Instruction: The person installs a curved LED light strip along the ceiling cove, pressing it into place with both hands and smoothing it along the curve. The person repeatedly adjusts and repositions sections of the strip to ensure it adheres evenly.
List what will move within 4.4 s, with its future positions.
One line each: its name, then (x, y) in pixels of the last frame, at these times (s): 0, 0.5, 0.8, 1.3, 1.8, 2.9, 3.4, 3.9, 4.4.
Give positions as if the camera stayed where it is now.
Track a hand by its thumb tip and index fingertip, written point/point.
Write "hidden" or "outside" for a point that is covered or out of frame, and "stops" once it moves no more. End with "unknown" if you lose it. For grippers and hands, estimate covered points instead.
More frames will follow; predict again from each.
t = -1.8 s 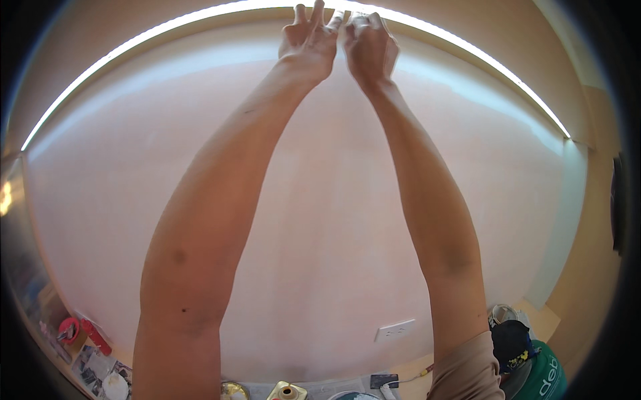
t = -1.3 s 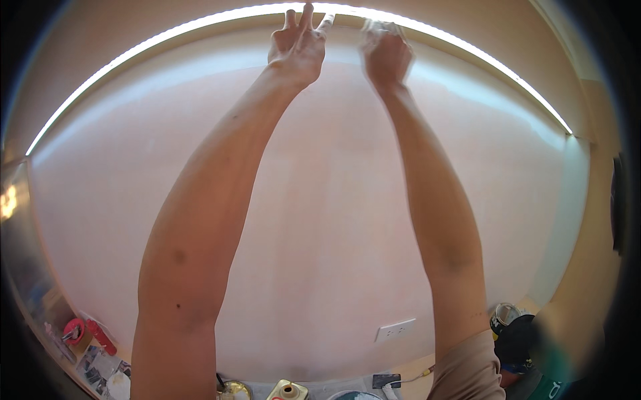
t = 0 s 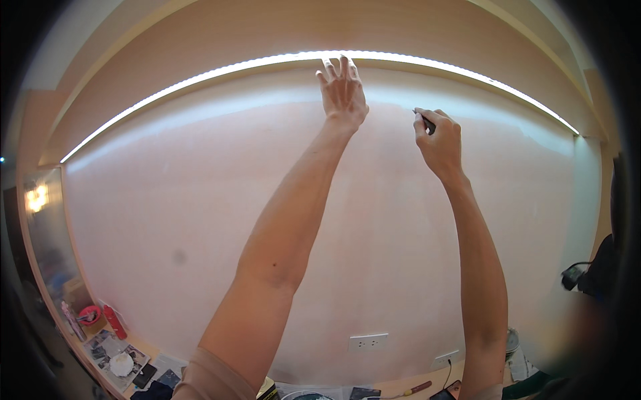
small folded black sandpaper: (427, 122) (398, 122) (391, 128) (387, 107) (372, 96) (368, 80) (380, 84) (361, 80) (353, 82)
left hand: (352, 96)/(346, 60) (329, 91)/(335, 59) (324, 87)/(332, 60) (341, 105)/(345, 69) (327, 126)/(334, 84) (334, 115)/(337, 78) (326, 110)/(337, 79) (326, 103)/(335, 81) (328, 101)/(339, 80)
right hand: (418, 118)/(416, 111) (396, 127)/(394, 122) (394, 135)/(394, 136) (385, 106)/(383, 96) (369, 95)/(370, 92) (362, 83)/(363, 85) (366, 81)/(368, 85) (361, 81)/(364, 85) (356, 84)/(358, 84)

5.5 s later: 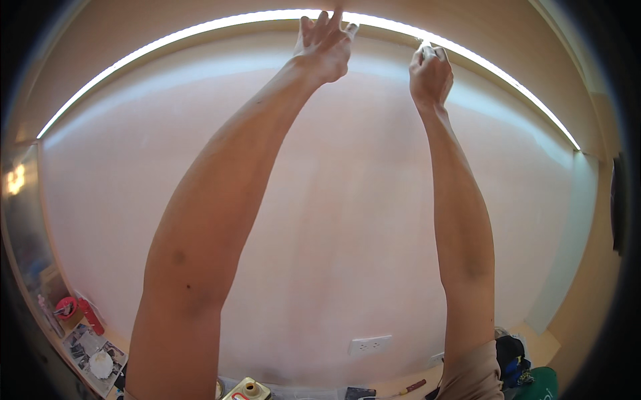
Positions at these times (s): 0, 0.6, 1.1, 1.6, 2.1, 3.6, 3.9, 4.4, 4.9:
small folded black sandpaper: (425, 50) (455, 98) (412, 45) (413, 43) (407, 40) (415, 40) (424, 47) (423, 57) (399, 60)
left hand: (336, 56)/(351, 28) (418, 89)/(432, 48) (360, 69)/(369, 26) (364, 71)/(372, 28) (365, 71)/(377, 27) (368, 39)/(372, 24) (354, 47)/(373, 26) (343, 66)/(374, 35) (339, 75)/(366, 47)
right hand: (419, 52)/(419, 52) (450, 91)/(450, 81) (407, 41)/(406, 34) (407, 42)/(405, 45) (408, 42)/(409, 47) (404, 42)/(403, 37) (420, 47)/(421, 42) (416, 56)/(414, 58) (398, 63)/(399, 66)

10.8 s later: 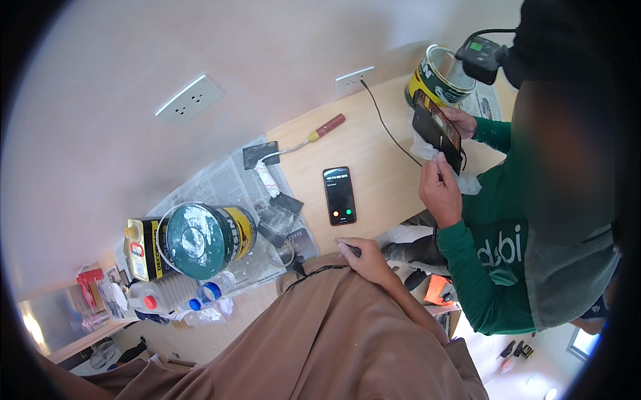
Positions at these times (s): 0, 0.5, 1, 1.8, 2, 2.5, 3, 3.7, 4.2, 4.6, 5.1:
small folded black sandpaper: (354, 250) (353, 259) (314, 235) hidden hidden hidden hidden hidden hidden hidden hidden
right hand: (343, 249)/(339, 239) (349, 259)/(353, 238) (302, 231)/(298, 220) unknown

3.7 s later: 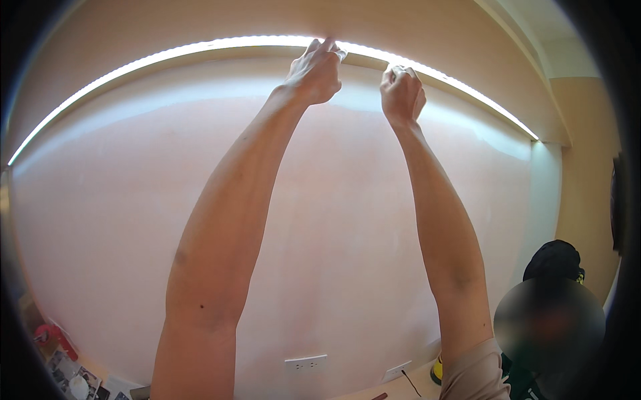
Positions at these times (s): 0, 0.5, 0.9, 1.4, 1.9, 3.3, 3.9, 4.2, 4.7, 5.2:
small folded black sandpaper: (396, 71) (375, 98) (381, 97) (362, 94) (388, 91) (416, 106) (430, 107) (423, 100) (422, 98) (416, 95)
left hand: (324, 79)/(337, 55) (320, 116)/(329, 90) (314, 112)/(326, 85) (312, 110)/(325, 83) (308, 102)/(323, 77) (307, 111)/(325, 82) (315, 108)/(332, 80) (319, 107)/(336, 78) (321, 99)/(340, 70) (333, 97)/(343, 74)
right hand: (385, 68)/(383, 73) (365, 101)/(365, 103) (370, 95)/(372, 98) (366, 97)/(367, 99) (378, 95)/(377, 96) (417, 105)/(416, 110) (428, 106)/(428, 110) (424, 101)/(424, 106) (419, 95)/(418, 100) (407, 91)/(406, 96)

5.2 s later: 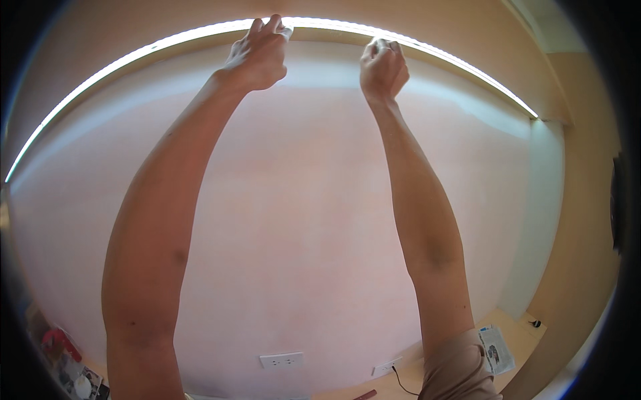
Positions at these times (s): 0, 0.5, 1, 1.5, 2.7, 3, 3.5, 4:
small folded black sandpaper: (379, 45) (339, 32) (371, 34) (317, 18) (528, 180) (517, 173) (488, 127) (412, 41)
left hand: (264, 60)/(277, 31) (265, 52)/(276, 31) (271, 47)/(282, 18) (270, 35)/(281, 12) (423, 95)/(433, 75) (411, 55)/(409, 31) (416, 84)/(435, 62) (347, 64)/(354, 20)
right hand: (366, 41)/(366, 49) (334, 34)/(335, 41) (352, 30)/(354, 37) (318, 26)/(321, 30) (520, 174)/(517, 169) (511, 168)/(506, 163) (485, 124)/(480, 112) (408, 44)/(405, 30)

